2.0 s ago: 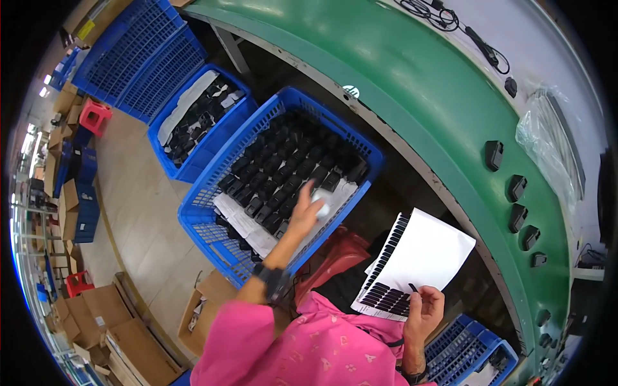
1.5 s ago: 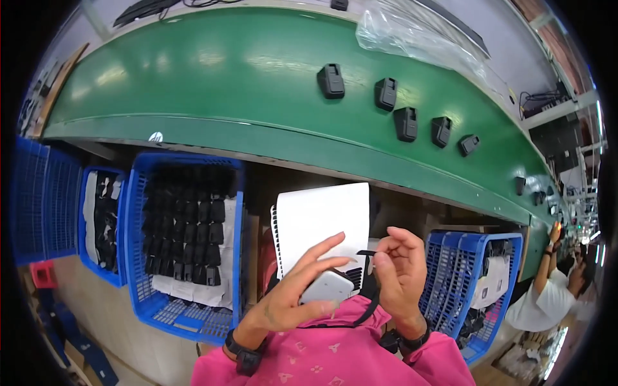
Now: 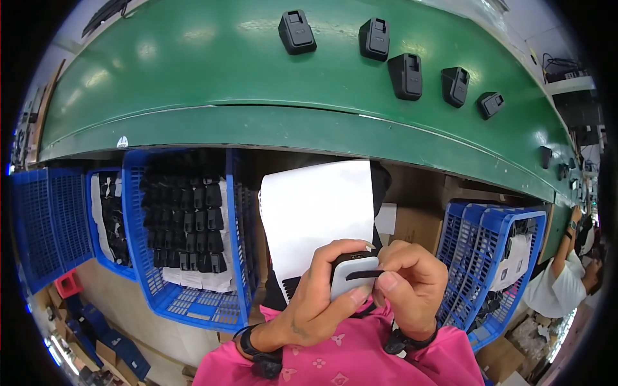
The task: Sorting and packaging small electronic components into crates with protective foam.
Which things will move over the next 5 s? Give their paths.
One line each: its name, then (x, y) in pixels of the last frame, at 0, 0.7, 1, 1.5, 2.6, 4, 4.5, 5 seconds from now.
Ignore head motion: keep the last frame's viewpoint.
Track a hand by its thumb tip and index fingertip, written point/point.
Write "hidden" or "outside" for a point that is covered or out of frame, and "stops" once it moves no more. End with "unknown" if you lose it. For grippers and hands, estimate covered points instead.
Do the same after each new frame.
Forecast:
black device with grey base: (353, 276) (356, 273) (357, 274) (372, 267) (381, 254) (249, 272) (251, 270) (204, 357)
black device with grey base: (406, 76) (406, 76) (406, 76) (406, 76) (406, 76) (516, 119) (517, 122) hidden
black device with grey base: (297, 33) (297, 33) (297, 33) (297, 33) (297, 33) (469, 82) (489, 80) (489, 80)
black adhesive strip: (364, 275) (363, 272) (361, 272) (356, 269) (340, 253) (236, 227) (243, 242) hidden
left hand: (361, 295)/(360, 243) (366, 289)/(360, 241) (366, 290)/(359, 242) (363, 287)/(356, 243) (353, 276)/(342, 236) (242, 243)/(246, 209) (284, 261)/(252, 217) (319, 308)/(305, 251)
right hand: (384, 277)/(383, 273) (380, 275)/(382, 271) (378, 275)/(382, 272) (372, 272)/(376, 272) (368, 249)/(375, 252) (473, 91)/(476, 67) (326, 281)/(322, 250) (349, 248)/(317, 257)

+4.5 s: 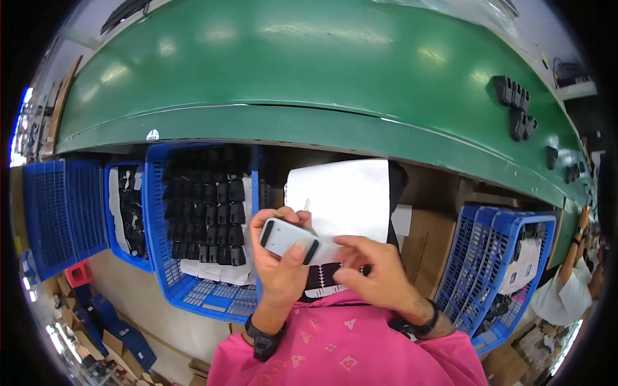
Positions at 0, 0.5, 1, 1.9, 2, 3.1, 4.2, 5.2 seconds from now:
black device with grey base: (289, 241) (316, 282) (196, 276) (193, 261) (192, 259) (182, 271) stops
black device with grey base: (518, 124) hidden hidden hidden hidden (538, 133) (302, 294) (278, 352)
white sheet of black adhesive strips: (340, 214) (340, 214) (353, 210) (368, 200) (370, 198) (348, 222) (342, 226) (341, 217)
left hand: (305, 250)/(275, 210) (335, 297)/(324, 242) (204, 277)/(197, 277) (199, 262)/(188, 265) (199, 261)/(188, 265) (322, 241)/(307, 238) (319, 298)/(319, 274) (355, 311)/(362, 282)
right hand: (341, 273)/(339, 243) (364, 242)/(334, 250) (396, 204)/(407, 182) (402, 202)/(417, 182) (406, 201)/(420, 184) (504, 124)/(515, 128) (362, 276)/(367, 255) (379, 270)/(383, 265)

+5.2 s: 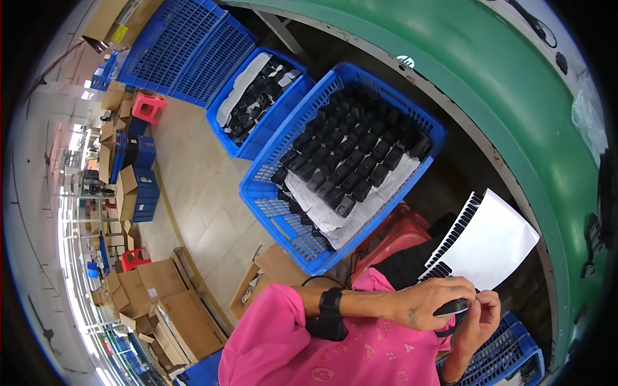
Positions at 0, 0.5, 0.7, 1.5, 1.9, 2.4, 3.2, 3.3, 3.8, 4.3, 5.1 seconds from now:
black device with grey base: (452, 307) (459, 303) (465, 279) (486, 287) (487, 287) (485, 287) (484, 287) (483, 284) (484, 284) (476, 278) (480, 275)
black adhesive strip: hidden (482, 293) (515, 299) (491, 288) (490, 287) (486, 288) (485, 286) (485, 283) (488, 280) (480, 269) (485, 272)
left hand: (448, 318)/(473, 298) (459, 312)/(477, 294) (468, 294)/(479, 273) (490, 294)/(494, 275) (494, 294)/(492, 276) (493, 295)/(489, 278) (489, 298)/(489, 273) (490, 296)/(490, 273) (493, 292)/(489, 274) (484, 280)/(483, 266) (487, 282)/(486, 261)
right hand: (474, 301)/(480, 299) (486, 296)/(485, 301) (521, 302)/(517, 304) (496, 298)/(498, 298) (495, 296)/(496, 296) (492, 298)/(493, 298) (490, 294)/(493, 295) (491, 292)/(493, 294) (493, 293)/(496, 292) (498, 293)/(502, 288) (492, 284)/(498, 279)

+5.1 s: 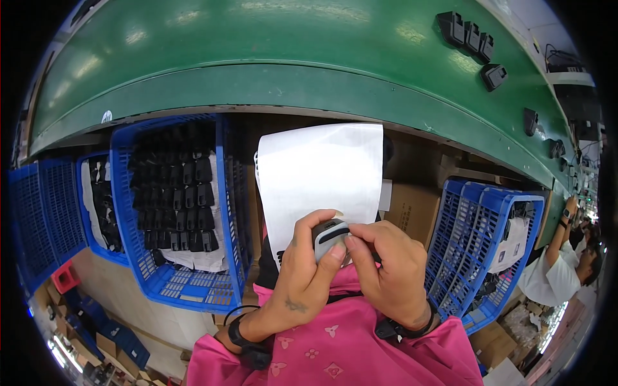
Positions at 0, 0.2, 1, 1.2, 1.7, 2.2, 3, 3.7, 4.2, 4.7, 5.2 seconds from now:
black device with grey base: (331, 240) (331, 240) (330, 243) (329, 243) (329, 242) (329, 243) (337, 246) (330, 209) (333, 217) (350, 261) (351, 256)
black adhesive strip: hidden hidden hidden hidden hidden hidden hidden hidden (383, 252) (389, 229) (383, 214)
left hand: (343, 245)/(332, 215) (342, 245)/(332, 215) (341, 247)/(335, 219) (341, 246)/(335, 218) (340, 245)/(335, 219) (339, 244)/(334, 209) (360, 252)/(359, 198) (292, 185)/(333, 178) (328, 219)/(343, 193) (365, 283)/(377, 228) (362, 277)/(374, 218)
right hand: (355, 239)/(358, 230) (355, 240)/(360, 237) (355, 237)/(361, 237) (355, 236)/(360, 236) (356, 235)/(361, 233) (367, 237)/(367, 238) (362, 264)/(357, 226) (361, 243)/(370, 225) (393, 260)/(398, 258) (400, 242)/(404, 235) (404, 224)/(407, 210)

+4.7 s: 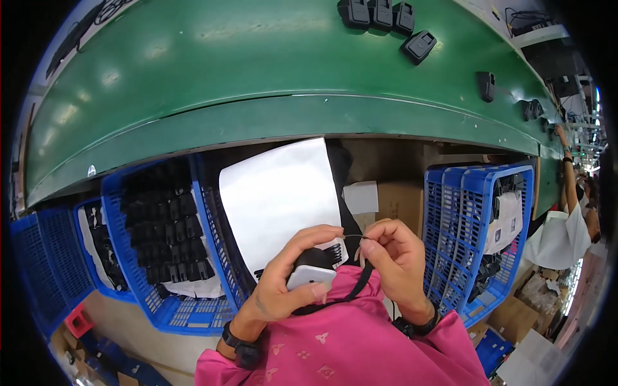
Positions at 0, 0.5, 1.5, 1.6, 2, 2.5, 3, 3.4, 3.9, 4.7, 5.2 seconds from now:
black device with grey base: (312, 272) (313, 267) (302, 255) (312, 258) (320, 263) (322, 260) (320, 261) (319, 261) (319, 259) (297, 245) (276, 232)
black device with grey base: (380, 14) (380, 14) (380, 14) (380, 14) (380, 14) (380, 14) (380, 14) (380, 14) (380, 14) (380, 14) outside
black device with grey base: (403, 18) (403, 18) (403, 18) (403, 18) (403, 18) (403, 18) (403, 18) (403, 18) (403, 18) (378, 0) (356, 4)
black adhesive strip: (352, 235) (342, 222) (316, 248) (329, 248) (324, 258) (322, 258) (319, 257) (319, 256) (317, 256) (290, 235) hidden
left hand: (328, 292)/(335, 237) (327, 286)/(332, 228) (315, 264)/(306, 231) (331, 269)/(319, 231) (332, 272)/(326, 234) (333, 271)/(326, 233) (333, 271)/(325, 233) (332, 271)/(323, 234) (330, 269)/(319, 232) (304, 234)/(304, 227) (274, 214)/(281, 210)
right hand: (366, 246)/(368, 238) (365, 229)/(366, 214) (339, 253)/(341, 248) (352, 251)/(354, 251) (347, 255)/(351, 257) (342, 258)/(346, 256) (339, 259)/(343, 257) (339, 257)/(345, 260) (331, 253)/(340, 250) (351, 15)/(379, 5) (322, 9)/(339, 7)

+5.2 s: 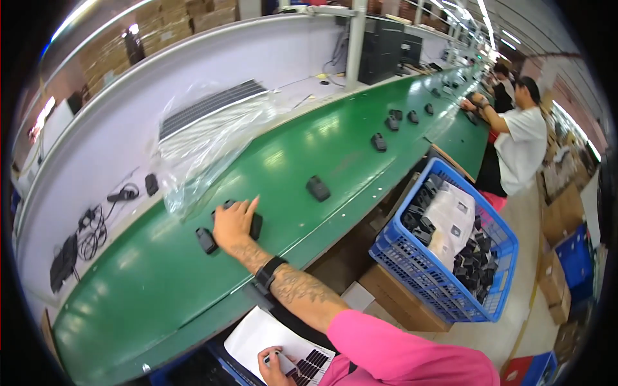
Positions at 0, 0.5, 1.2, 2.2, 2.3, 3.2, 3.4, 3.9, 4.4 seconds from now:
black device with grey base: (281, 363) (272, 370) (287, 366) (273, 366) (272, 367) outside outside outside outside
black device with grey base: (206, 240) (206, 240) (206, 240) (270, 202) (271, 199) (260, 238) (260, 238) (260, 238) hidden
black device with grey base: (218, 214) (319, 180) hidden hidden hidden hidden hidden hidden hidden
black device with grey base: (230, 206) (328, 167) hidden hidden hidden hidden hidden hidden hidden
left hand: (272, 354)/(276, 350) (263, 358)/(272, 353) (281, 357)/(284, 354) (277, 367)/(264, 347) (276, 369)/(262, 350) outside outside outside outside
right hand: (217, 222)/(225, 211) (324, 194)/(327, 170) (430, 203)/(439, 188) (276, 203)/(266, 185) (277, 202)/(267, 185) (288, 264)/(279, 249) (283, 286)/(282, 269) (288, 297)/(292, 286) (267, 323)/(267, 311)

